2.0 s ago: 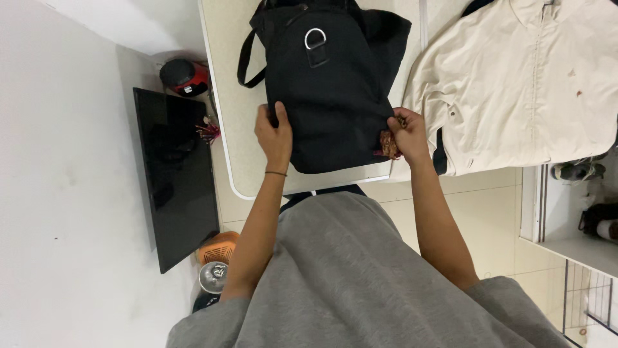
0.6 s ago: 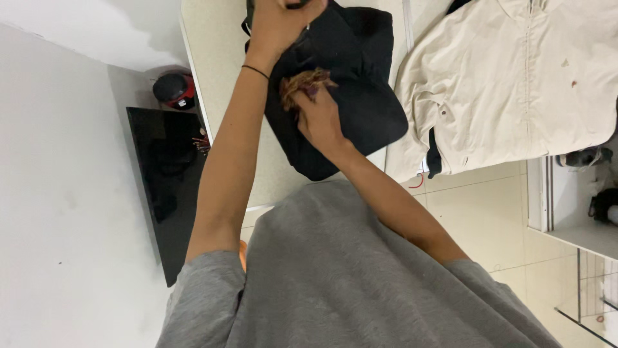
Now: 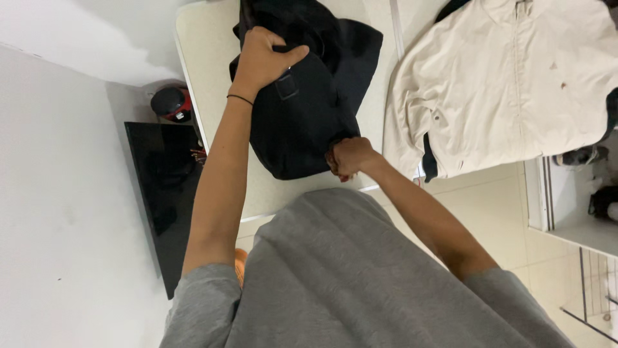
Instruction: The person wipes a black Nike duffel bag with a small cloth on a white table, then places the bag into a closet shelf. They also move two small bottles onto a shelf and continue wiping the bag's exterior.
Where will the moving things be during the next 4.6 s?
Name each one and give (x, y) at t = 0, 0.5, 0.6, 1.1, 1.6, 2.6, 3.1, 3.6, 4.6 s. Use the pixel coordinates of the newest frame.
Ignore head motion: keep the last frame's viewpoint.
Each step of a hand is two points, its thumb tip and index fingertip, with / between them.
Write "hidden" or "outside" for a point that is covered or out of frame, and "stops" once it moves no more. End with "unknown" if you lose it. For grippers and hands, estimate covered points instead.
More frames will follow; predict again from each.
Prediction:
black duffel bag: (309, 89) (308, 85) (308, 86) (304, 81) (295, 91) (263, 105) (270, 115) (271, 115) (267, 126)
small red and brown cloth: (336, 162) (345, 162) (327, 147) (283, 144) (324, 159) (268, 112) (238, 171) (252, 157) (353, 117)
left hand: (304, 42)/(275, 59) (299, 45)/(277, 61) (303, 50)/(279, 67) (291, 56)/(266, 73) (265, 118)/(246, 120) (228, 176)/(178, 168) (231, 174)/(200, 162) (238, 181)/(200, 165) (201, 161)/(167, 137)
right hand: (342, 162)/(341, 153) (341, 155)/(338, 146) (341, 145)/(335, 147) (299, 143)/(292, 141) (343, 144)/(334, 145) (280, 133)/(272, 118) (263, 188)/(256, 185) (264, 155)/(256, 151) (347, 112)/(363, 107)

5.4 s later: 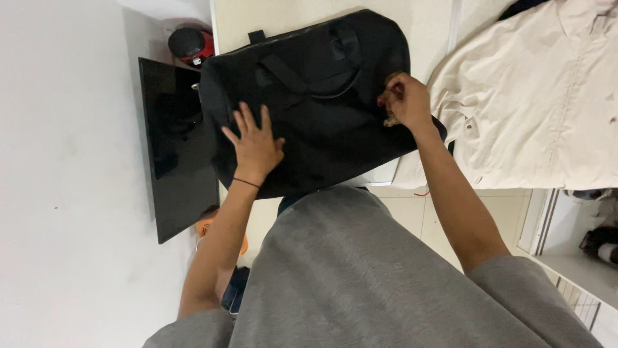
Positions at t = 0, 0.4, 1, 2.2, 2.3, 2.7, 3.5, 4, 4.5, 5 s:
black duffel bag: (317, 104) (320, 113) (324, 111) (313, 125) (310, 126) (318, 134) (318, 132) (320, 133) (314, 131) (323, 123)
small red and brown cloth: (391, 100) (270, 132) (304, 119) (338, 115) (324, 88) (293, 120) (324, 31) (301, 69) (328, 53) (374, 62)
left hand: (281, 145)/(259, 111) (293, 173)/(273, 151) (295, 170)/(270, 147) (275, 22)/(266, 11) (268, 33)/(259, 20) (303, 153)/(302, 142) (299, 148)/(293, 120) (308, 146)/(297, 125) (305, 149)/(293, 128) (249, 101)/(215, 78)
right hand: (385, 94)/(386, 89) (282, 148)/(274, 143) (322, 131)/(310, 124) (353, 122)/(337, 117) (340, 101)/(326, 91) (314, 127)/(303, 125) (325, 53)/(320, 51) (309, 83)/(308, 80) (339, 66)/(335, 60) (399, 77)/(400, 75)

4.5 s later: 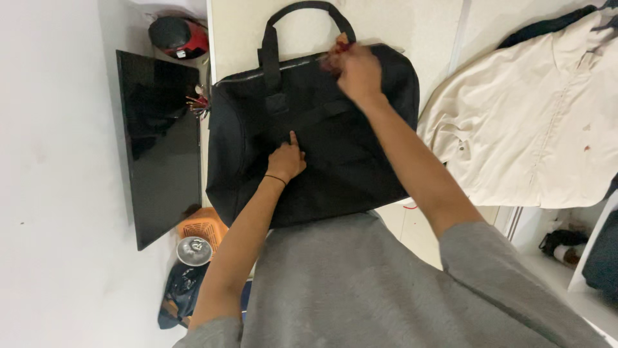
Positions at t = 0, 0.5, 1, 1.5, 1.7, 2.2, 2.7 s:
black duffel bag: (314, 137) (327, 134) (440, 124) (432, 163) (467, 203) (416, 118) (366, 117)
small red and brown cloth: (336, 56) (393, 80) (528, 136) (474, 194) outside (444, 182) (384, 174)
left hand: (303, 156)/(292, 131) (249, 104)/(213, 77) (388, 56)/(372, 30) (473, 116)/(469, 67) (554, 126)/(540, 83) outside (361, 2)/outside
right hand: (347, 72)/(343, 64) (412, 92)/(411, 89) (465, 165)/(493, 164) (468, 216)/(459, 202) outside (477, 184)/(452, 166) (401, 180)/(381, 161)

